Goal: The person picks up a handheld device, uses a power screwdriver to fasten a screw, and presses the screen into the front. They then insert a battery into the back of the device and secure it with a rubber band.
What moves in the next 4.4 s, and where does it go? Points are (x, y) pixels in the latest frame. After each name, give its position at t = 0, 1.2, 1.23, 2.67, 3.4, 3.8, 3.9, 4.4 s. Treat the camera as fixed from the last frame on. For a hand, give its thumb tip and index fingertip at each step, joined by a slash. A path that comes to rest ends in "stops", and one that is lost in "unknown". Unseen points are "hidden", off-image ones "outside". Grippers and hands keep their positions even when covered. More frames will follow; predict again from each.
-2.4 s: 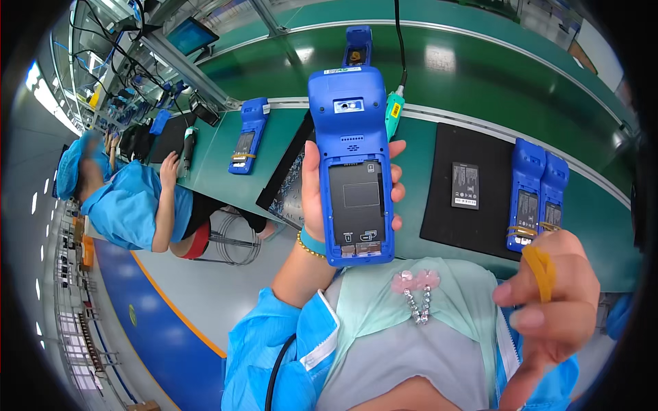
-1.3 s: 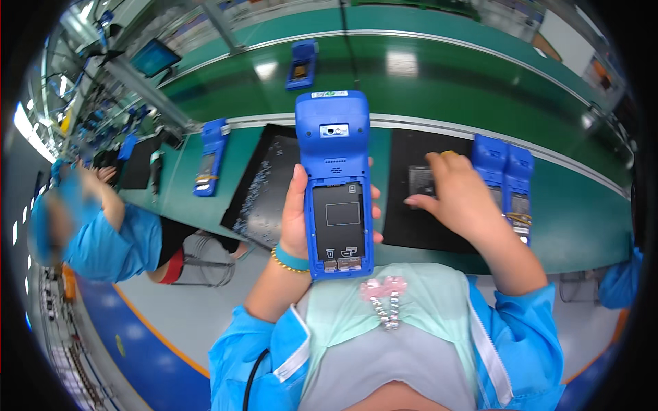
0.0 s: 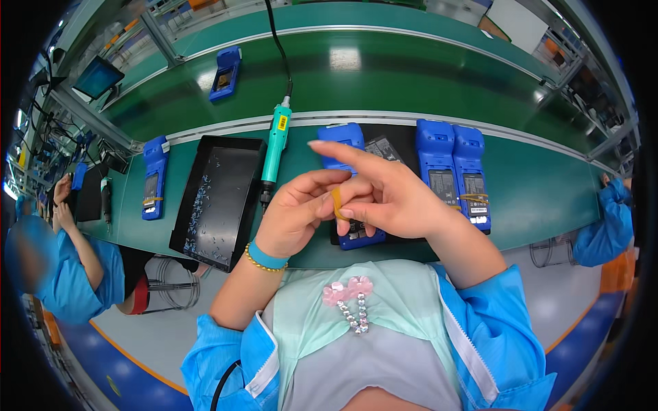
teal electric screwdriver: (275, 152) (282, 149) (280, 146) (445, 148) (412, 152) (401, 152) (399, 153) (385, 160)
yellow rubber band: (337, 202) (293, 256) (293, 253) (291, 170) stops
left hand: (330, 202)/(347, 177) (290, 257)/(291, 249) (289, 253)/(290, 245) (362, 250)/(367, 216) (368, 252)/(383, 225) stops
right hand: (350, 214)/(322, 157) (288, 162)/(301, 144) (291, 158)/(303, 141) (496, 142)/(408, 149) (494, 164)/(411, 179) (478, 162)/(406, 177) (479, 163)/(406, 177) (460, 168)/(399, 191)

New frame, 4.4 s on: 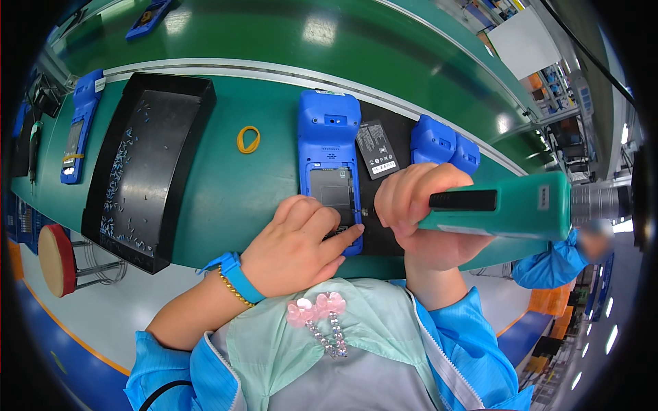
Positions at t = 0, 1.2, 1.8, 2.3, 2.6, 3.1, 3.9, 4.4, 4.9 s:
teal electric screwdriver: (483, 207) (425, 212) (412, 221) (462, 208) (519, 181) (396, 132) (252, 97) (245, 115) (244, 108)
left hand: (334, 263)/(358, 232) (313, 246)/(313, 239) (315, 246)/(314, 239) (312, 244)/(313, 231) (300, 224)/(305, 201) (304, 258)/(311, 188) (222, 255)/(210, 230) (234, 257)/(229, 234) (279, 248)/(283, 223)
right hand: (515, 216)/(419, 216) (481, 217)/(361, 213) (420, 228)/(354, 231) (551, 222)/(414, 209) (571, 210)/(479, 171) (384, 162)/(387, 120) (243, 113)/(276, 70) (239, 120)/(260, 79) (351, 199)/(367, 196)

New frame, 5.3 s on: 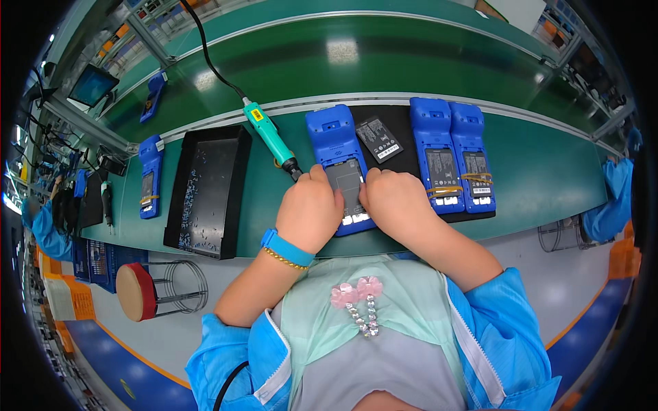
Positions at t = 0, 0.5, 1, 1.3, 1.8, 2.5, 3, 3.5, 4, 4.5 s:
blue handheld payment terminal: (341, 169) (342, 169) (341, 172) (343, 168) (318, 158) (156, 155) (161, 161) (167, 163) (168, 165) (171, 166)
left hand: (336, 194)/(317, 172) (331, 196)/(319, 169) (312, 196)/(309, 175) (312, 205)/(309, 174) (295, 183)/(335, 167) (169, 162)/(163, 159) (183, 170)/(154, 169) (188, 171)/(151, 177) (189, 171)/(153, 178) (193, 172)/(157, 178)
right hand: (363, 192)/(377, 189) (364, 187)/(380, 187) (358, 202)/(369, 207) (357, 210)/(367, 204) (350, 203)/(351, 194) (181, 186)/(191, 179) (189, 182)/(198, 182) (195, 180)/(195, 183) (196, 182)/(194, 185) (198, 183)/(199, 187)

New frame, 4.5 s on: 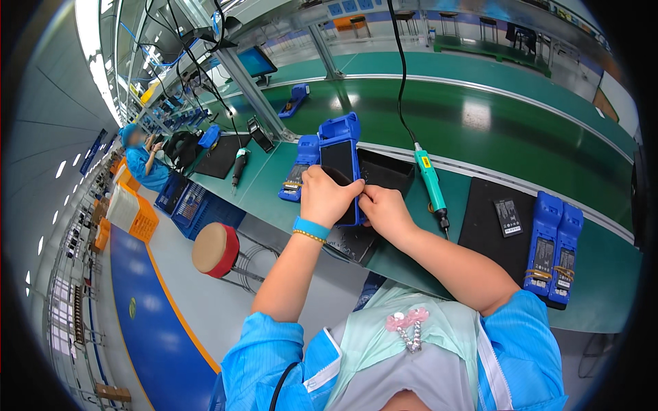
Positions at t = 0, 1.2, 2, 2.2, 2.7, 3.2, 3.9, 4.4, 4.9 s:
blue handheld payment terminal: (340, 169) (340, 169) (339, 169) (339, 168) (335, 169) (339, 172) (324, 171) (333, 171) (332, 169)
right hand: (360, 194)/(357, 198) (359, 197)/(354, 201) (357, 196)/(352, 201) (358, 196)/(354, 199) (355, 193)/(351, 193) (347, 194)/(347, 197) (343, 202)/(336, 205) (343, 193)/(335, 200) (344, 194)/(339, 199)

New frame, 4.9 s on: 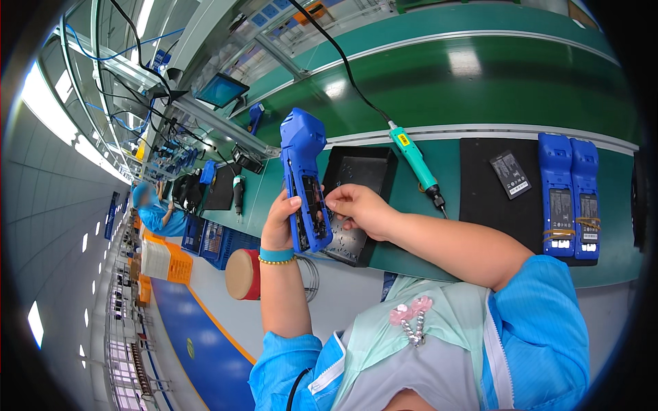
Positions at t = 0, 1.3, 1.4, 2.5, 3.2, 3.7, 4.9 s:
blue handheld payment terminal: (305, 181) (316, 181) (317, 181) (327, 183) (329, 180) (327, 182) (318, 179)
left hand: (296, 197)/(314, 182) (306, 190)/(318, 188) (307, 190)/(319, 188) (320, 189)/(329, 188) (322, 189)/(329, 190) (321, 192)/(329, 188) (312, 191)/(321, 185)
right hand: (327, 201)/(325, 206) (341, 210)/(328, 207) (341, 210)/(328, 208) (338, 214)/(332, 217) (343, 215)/(334, 215) (340, 221)/(331, 217) (334, 210)/(335, 204)

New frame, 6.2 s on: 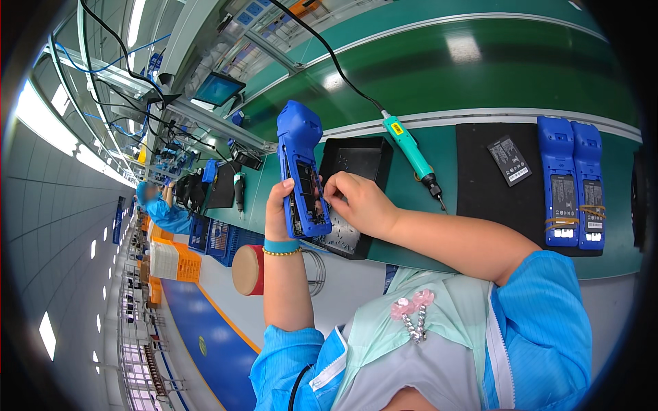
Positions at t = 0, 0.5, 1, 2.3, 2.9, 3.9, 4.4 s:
blue handheld payment terminal: (302, 170) (301, 170) (294, 169) (296, 169) (271, 181) (458, 44) (457, 56)
left hand: (285, 180)/(312, 172) (285, 181)/(312, 172) (277, 184)/(307, 169) (275, 184)/(306, 167) (249, 217)/(292, 161) (434, 249)/(436, 220) (429, 245)/(425, 212)
right hand: (329, 199)/(334, 191) (329, 197)/(335, 191) (328, 201)/(327, 193) (339, 193)/(338, 191) (325, 199)/(325, 179) (458, 65)/(482, 46) (479, 64)/(489, 53)

